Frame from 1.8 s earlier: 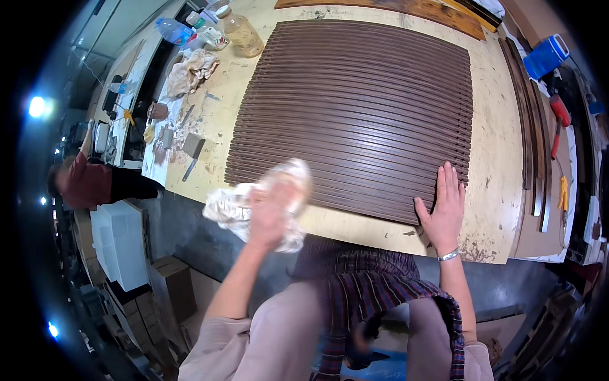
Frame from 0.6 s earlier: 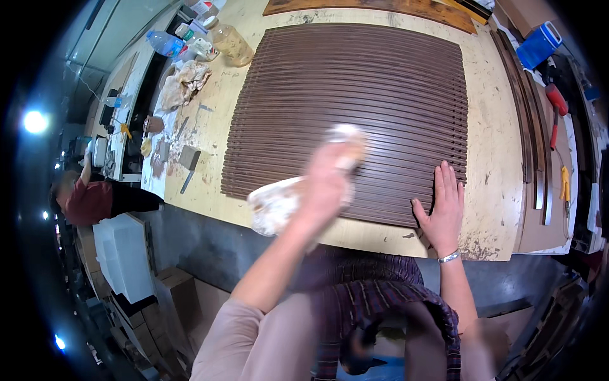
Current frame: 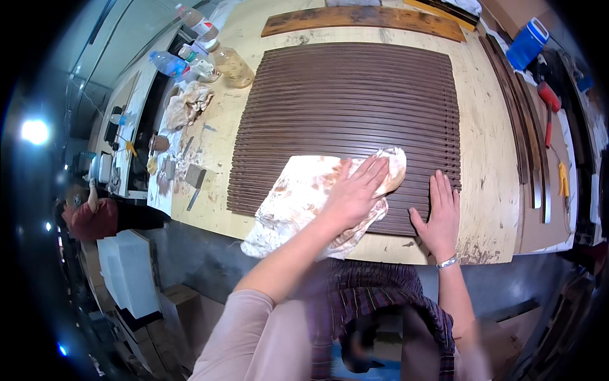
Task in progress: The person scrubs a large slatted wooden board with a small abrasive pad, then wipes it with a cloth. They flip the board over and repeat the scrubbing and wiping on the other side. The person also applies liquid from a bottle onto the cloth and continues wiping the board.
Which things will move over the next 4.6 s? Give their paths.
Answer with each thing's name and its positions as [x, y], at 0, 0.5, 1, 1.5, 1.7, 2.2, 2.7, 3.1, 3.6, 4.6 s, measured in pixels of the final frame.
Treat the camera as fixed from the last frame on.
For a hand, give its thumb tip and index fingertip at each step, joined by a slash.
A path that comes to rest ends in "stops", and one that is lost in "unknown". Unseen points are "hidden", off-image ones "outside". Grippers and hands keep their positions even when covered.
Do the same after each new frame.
stained white wiping cloth: [309, 200] [244, 199] [244, 198] [246, 197] [260, 187] [322, 184] [388, 198] [396, 197] [270, 208] [304, 203]
left hand: [361, 183]/[371, 159] [276, 164]/[245, 143] [279, 169]/[247, 142] [263, 158]/[261, 146] [300, 144]/[302, 135] [388, 178]/[397, 167] [425, 235]/[445, 203] [418, 245]/[442, 209] [225, 160]/[230, 158] [312, 228]/[329, 207]

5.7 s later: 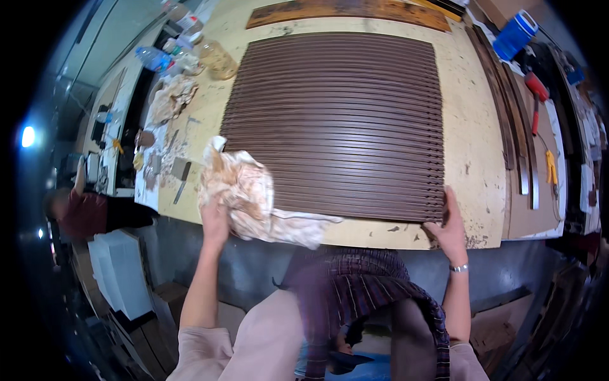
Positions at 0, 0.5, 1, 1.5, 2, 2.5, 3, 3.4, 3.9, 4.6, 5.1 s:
stained white wiping cloth: [247, 198] [267, 183] [279, 172] [233, 155] [225, 138] [205, 125] [209, 116] [216, 118] [210, 119] [212, 130] [305, 127]
white-capped bottle of amber liquid: [216, 58] [216, 58] [216, 58] [216, 58] [216, 58] [218, 53] [217, 57] [230, 57] [221, 60] [218, 56] [218, 56]
left hand: [227, 202]/[234, 192] [242, 148]/[256, 149] [241, 166]/[250, 167] [210, 114]/[221, 111] [233, 145]/[245, 118] [204, 118]/[208, 109] [204, 108]/[207, 95] [212, 109]/[215, 96] [207, 112]/[209, 98] [213, 125]/[219, 99] [332, 165]/[352, 151]
right hand: [425, 223]/[445, 189] [299, 188]/[298, 171] [343, 85]/[348, 79] [254, 136]/[259, 144] [233, 93]/[229, 97] [216, 68]/[233, 42] [229, 64]/[216, 53] [238, 65]/[225, 59] [228, 65]/[216, 58] [277, 68]/[289, 42] [432, 153]/[452, 135]

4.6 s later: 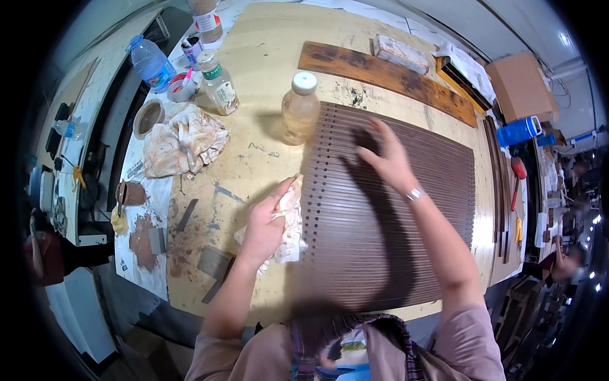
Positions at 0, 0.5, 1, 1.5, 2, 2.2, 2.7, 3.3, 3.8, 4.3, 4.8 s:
stained white wiping cloth: [284, 224] [387, 230] [417, 235] [424, 232] [435, 215] [429, 222] [359, 237] [310, 237] [310, 238] [310, 226] [305, 227]
left hand: [282, 216]/[293, 179] [409, 266]/[428, 258] [429, 263]/[447, 250] [429, 259]/[449, 243] [447, 239]/[462, 224] [439, 246]/[455, 230] [375, 242]/[384, 225] [332, 241]/[346, 220] [343, 225]/[354, 209] [356, 220]/[346, 207] [348, 217]/[340, 206]
right hand: [364, 154]/[377, 123] [455, 240]/[470, 227] [452, 241]/[466, 228] [464, 240]/[465, 230] [464, 240]/[467, 229] stops

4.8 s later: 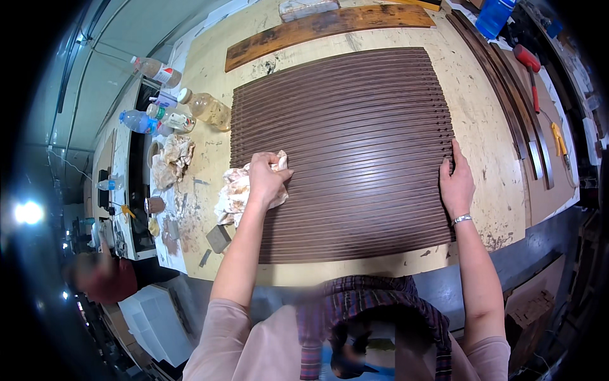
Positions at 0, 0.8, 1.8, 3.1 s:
stained white wiping cloth: [245, 190] [188, 211] [260, 205] [256, 208]
left hand: [289, 172]/[277, 165] [192, 211]/[189, 201] [314, 231]/[317, 211] [287, 226]/[296, 222]
right hand: [446, 160]/[455, 140] [447, 158]/[455, 138] [395, 214]/[399, 184] [398, 214]/[401, 184]

